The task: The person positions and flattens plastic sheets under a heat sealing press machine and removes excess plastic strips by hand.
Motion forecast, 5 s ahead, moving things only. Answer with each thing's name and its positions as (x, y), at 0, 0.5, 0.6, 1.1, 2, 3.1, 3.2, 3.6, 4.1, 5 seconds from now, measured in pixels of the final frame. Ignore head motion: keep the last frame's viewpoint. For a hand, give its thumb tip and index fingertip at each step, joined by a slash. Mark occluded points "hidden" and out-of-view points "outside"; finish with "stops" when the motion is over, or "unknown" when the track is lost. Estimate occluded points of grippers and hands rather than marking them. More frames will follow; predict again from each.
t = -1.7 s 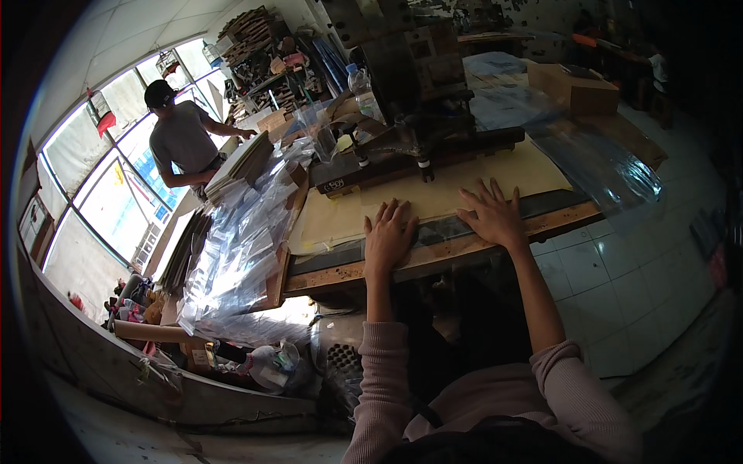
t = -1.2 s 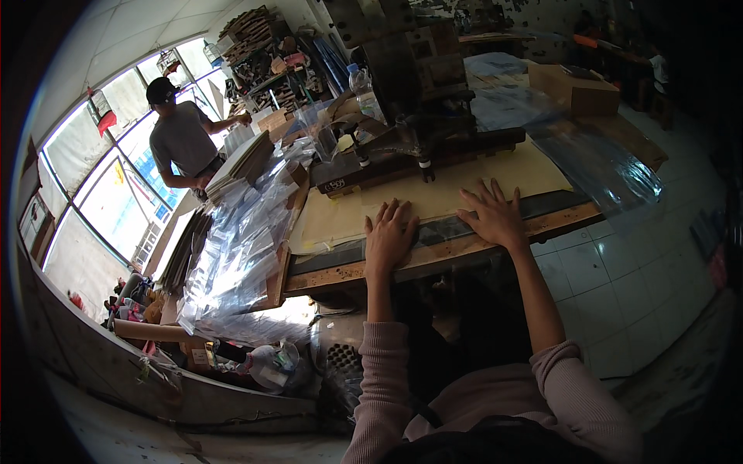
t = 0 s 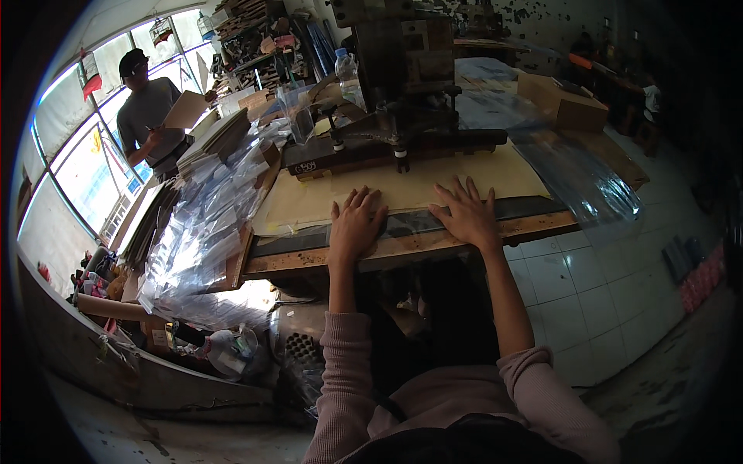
clear plastic sheet: (411, 211) (412, 208) (411, 209) (411, 209) (421, 260) (398, 253) (400, 279) (406, 316) (401, 329) (442, 211)
left hand: (384, 209)/(374, 193) (384, 212)/(374, 195) (384, 212)/(374, 195) (383, 211)/(373, 195) (417, 251)/(403, 223) (349, 200)/(342, 185) (334, 218)/(335, 217) (304, 273)/(309, 293) (304, 308)/(309, 319) (349, 227)/(345, 224)
right hand: (430, 207)/(439, 184) (430, 211)/(439, 187) (431, 211)/(439, 187) (430, 210)/(439, 187) (461, 247)/(466, 214) (440, 205)/(450, 203) (452, 223)/(466, 218) (492, 281)/(502, 272) (501, 317)/(510, 300) (510, 195)/(499, 202)

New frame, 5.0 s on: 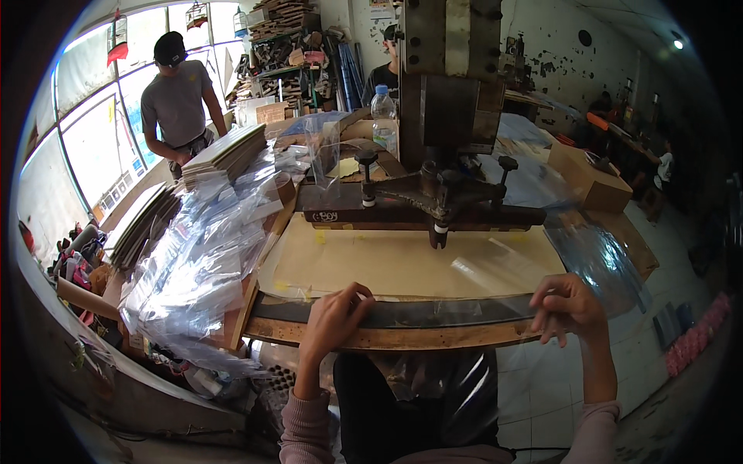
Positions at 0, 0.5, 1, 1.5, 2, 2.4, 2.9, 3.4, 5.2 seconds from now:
clear plastic sheet: (488, 319) (588, 230) (551, 168) (532, 182) (524, 184) (523, 183) (529, 180) (529, 180) hidden
clear plastic sheet: hidden hidden hidden hidden hidden hidden (608, 261) (608, 261) (660, 272)
left hand: (371, 299)/(367, 295) (369, 309)/(363, 297) (366, 309)/(361, 296) (363, 314)/(361, 300) (361, 312)/(359, 297) (359, 310)/(356, 297) (359, 309)/(358, 293) (360, 306)/(359, 292) (585, 281)/(567, 249)
right hand: (551, 301)/(537, 305) (626, 166)/(618, 157) (594, 147)/(592, 140) (574, 194)/(578, 190) (559, 192)/(559, 189) (551, 188)/(552, 190) (560, 237)/(554, 226) (560, 237)/(554, 229) (707, 211)/(706, 212)

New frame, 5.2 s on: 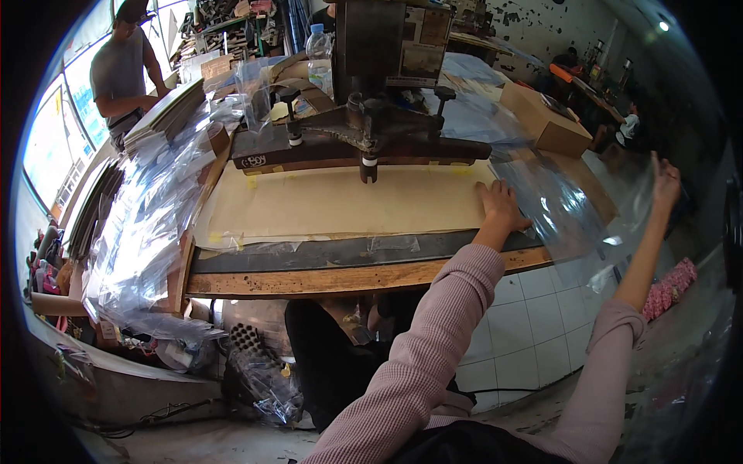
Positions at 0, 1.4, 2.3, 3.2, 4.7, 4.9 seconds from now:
clear plastic sheet: (615, 220) (358, 327) (364, 307) (355, 264) (358, 268) (362, 262)
left hand: (531, 221)/(510, 188) (294, 302)/(284, 268) (298, 344)/(267, 318) (273, 315)/(269, 302) (268, 321)/(258, 302) (263, 299)/(250, 284)
right hand: (670, 170)/(668, 171) (461, 324)/(479, 289) (451, 307)/(469, 283) (425, 284)/(412, 263) (429, 316)/(445, 290) (451, 290)/(466, 264)

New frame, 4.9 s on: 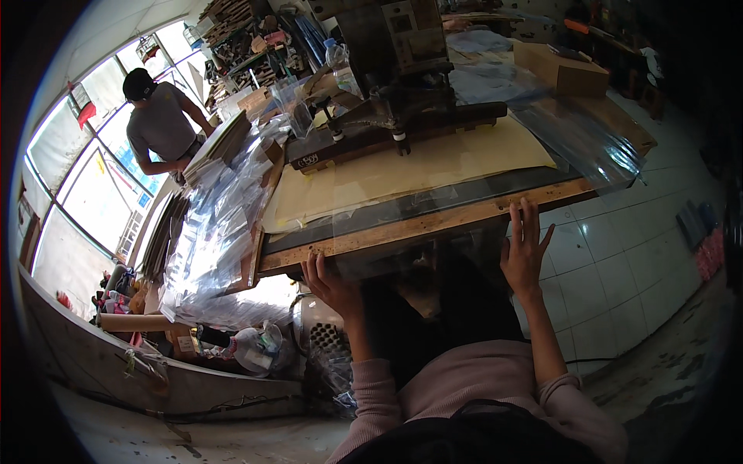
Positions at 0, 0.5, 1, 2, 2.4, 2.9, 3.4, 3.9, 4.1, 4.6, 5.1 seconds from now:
clear plastic sheet: (416, 215) (415, 213) (414, 214) (415, 215) (416, 215) (416, 215) (414, 212) (403, 194) (406, 195) (423, 248) (418, 190)
left hand: (333, 268)/(320, 254) (335, 264)/(320, 255) (337, 262)/(320, 255) (336, 265)/(321, 256) (338, 263)/(322, 256) (334, 267)/(321, 256) (338, 267)/(322, 256) (327, 242)/(325, 241) (329, 249)/(328, 248) (344, 238)/(348, 228) (380, 181)/(382, 158)
right hand: (508, 239)/(514, 206) (509, 232)/(515, 205) (509, 231)/(515, 205) (508, 230)/(515, 205) (508, 229)/(515, 206) (509, 229)/(515, 206) (496, 230)/(517, 206) (488, 180)/(489, 179) (507, 179)/(504, 178) (506, 217)/(497, 193) (448, 161)/(440, 147)

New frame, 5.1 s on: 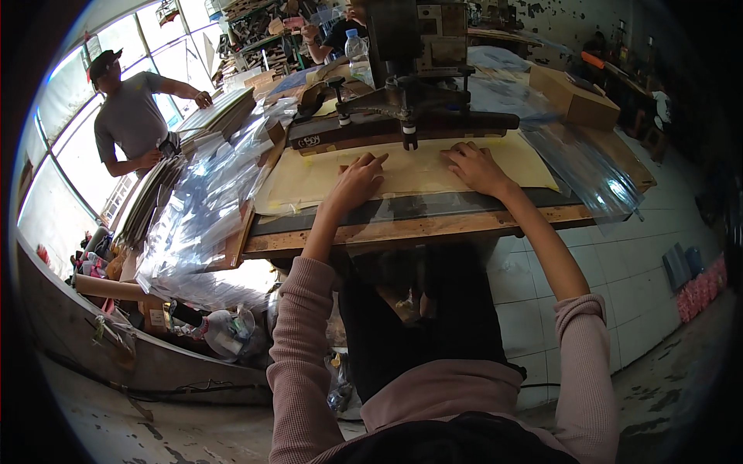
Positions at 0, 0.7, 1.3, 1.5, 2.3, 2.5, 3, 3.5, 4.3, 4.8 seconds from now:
clear plastic sheet: (418, 193) (422, 198) (418, 218) (415, 201) stops
left hand: (381, 177)/(386, 155) (357, 218)/(351, 197) (388, 201)/(369, 175) (387, 196)/(370, 171) unknown
right hand: (452, 169)/(445, 154) (489, 208)/(496, 188) (443, 196)/(455, 169) (442, 189)/(453, 166) (443, 185)/(452, 164) stops

